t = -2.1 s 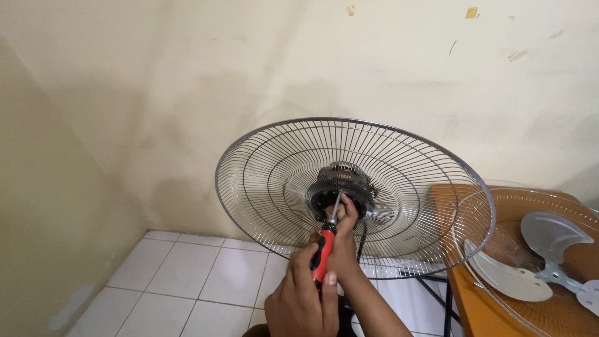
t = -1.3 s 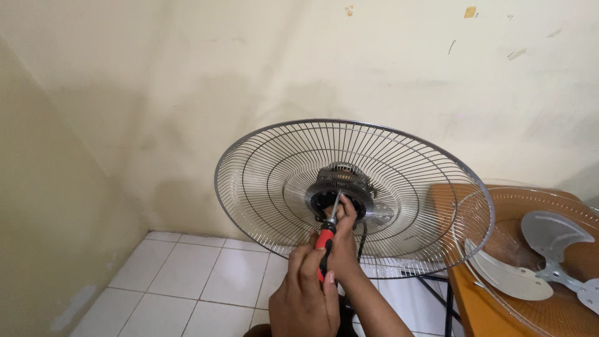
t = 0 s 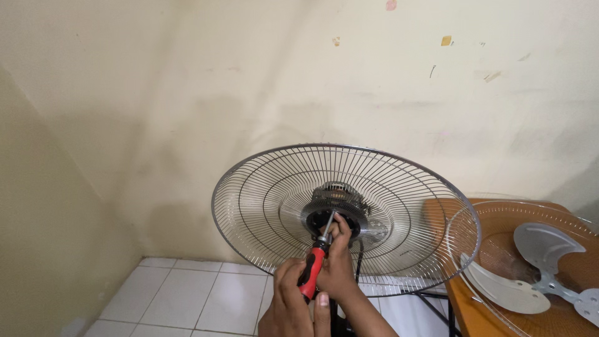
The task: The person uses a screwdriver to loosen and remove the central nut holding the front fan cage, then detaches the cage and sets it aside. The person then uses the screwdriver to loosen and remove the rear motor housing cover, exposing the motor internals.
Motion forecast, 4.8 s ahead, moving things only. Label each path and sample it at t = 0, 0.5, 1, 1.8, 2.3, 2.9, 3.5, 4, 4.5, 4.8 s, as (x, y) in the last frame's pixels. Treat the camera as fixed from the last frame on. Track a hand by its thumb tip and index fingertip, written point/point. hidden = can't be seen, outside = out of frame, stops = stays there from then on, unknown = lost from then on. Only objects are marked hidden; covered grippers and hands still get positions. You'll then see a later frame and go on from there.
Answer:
left hand: (321, 294)/(298, 264) (324, 291)/(314, 263) (326, 298)/(316, 268) (333, 295)/(316, 267) (330, 298)/(319, 269) (326, 301)/(322, 269) (329, 297)/(316, 267) (328, 294)/(311, 267) stops

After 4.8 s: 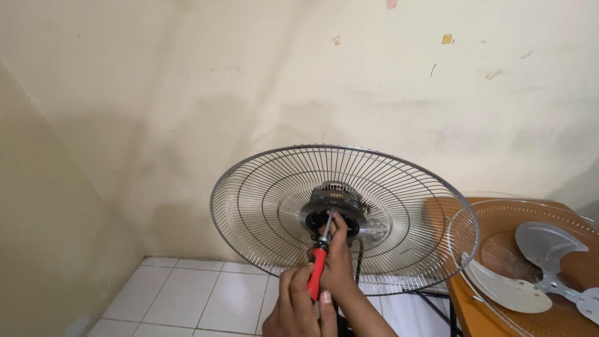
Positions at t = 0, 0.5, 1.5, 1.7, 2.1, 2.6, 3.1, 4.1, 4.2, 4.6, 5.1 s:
left hand: (324, 291)/(308, 264) (330, 286)/(311, 265) (326, 290)/(317, 267) (325, 286)/(312, 267) (321, 290)/(312, 267) (319, 291)/(303, 266) (318, 289)/(306, 263) (324, 296)/(315, 273) (325, 296)/(315, 274) (321, 291)/(304, 267) (323, 297)/(305, 266)

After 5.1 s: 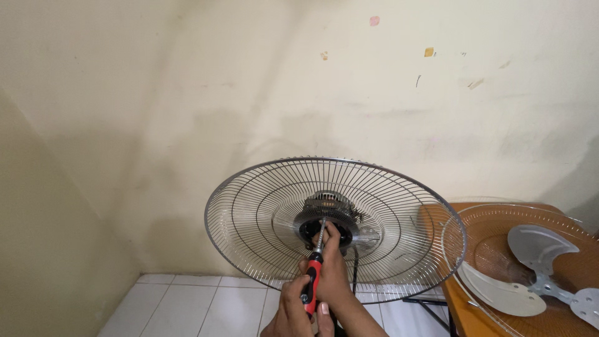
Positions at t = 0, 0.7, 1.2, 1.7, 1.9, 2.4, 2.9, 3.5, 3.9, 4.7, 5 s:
left hand: (320, 306)/(302, 275) (316, 297)/(295, 277) (309, 295)/(294, 273) (308, 296)/(298, 276) (307, 293)/(294, 275) (315, 295)/(298, 276) stops
right hand: (304, 258)/(328, 221) (304, 259)/(328, 222) (302, 261)/(329, 221) (303, 262)/(327, 220) (302, 263)/(327, 220) (307, 260)/(326, 219) (308, 261)/(326, 219) (309, 261)/(324, 219) (310, 261)/(326, 218) (312, 254)/(325, 221) (323, 237)/(320, 222)

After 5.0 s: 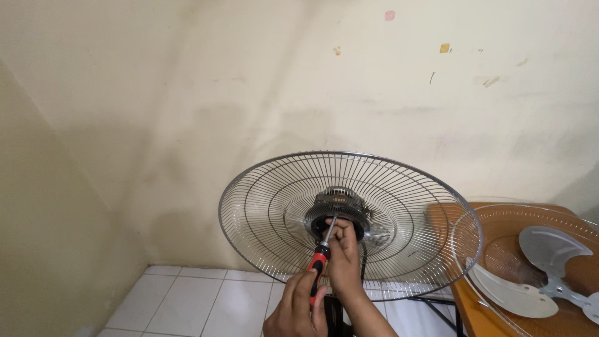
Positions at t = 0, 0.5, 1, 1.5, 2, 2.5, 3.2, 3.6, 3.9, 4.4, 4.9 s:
right hand: (330, 236)/(327, 221) (343, 222)/(326, 218) (341, 222)/(329, 216) (339, 220)/(330, 219) stops

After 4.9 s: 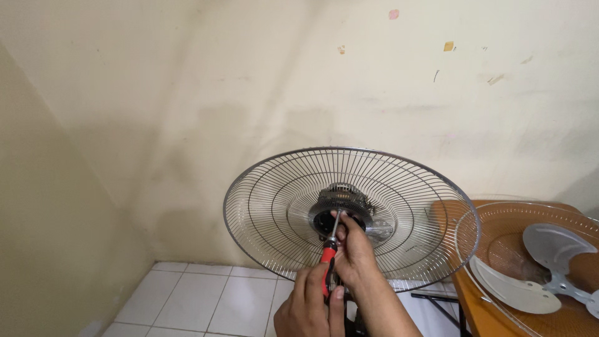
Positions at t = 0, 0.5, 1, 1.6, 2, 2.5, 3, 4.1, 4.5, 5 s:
left hand: (339, 288)/(323, 263) (333, 289)/(320, 262) (338, 284)/(327, 263) (333, 284)/(325, 260) (331, 288)/(316, 260) (330, 285)/(315, 260) (333, 281)/(324, 259) (328, 285)/(310, 262) (337, 280)/(319, 256) (334, 278)/(318, 254)

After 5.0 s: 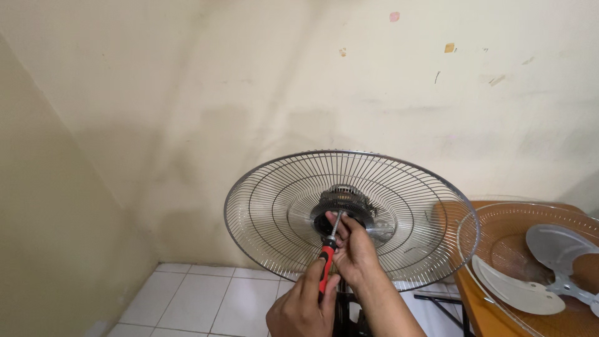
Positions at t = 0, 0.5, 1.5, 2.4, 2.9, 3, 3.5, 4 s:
left hand: (335, 277)/(319, 253) (325, 282)/(313, 259) (325, 281)/(314, 262) (323, 281)/(313, 262) (323, 282)/(313, 264) (325, 283)/(314, 264) (322, 283)/(312, 265) (314, 286)/(302, 270)

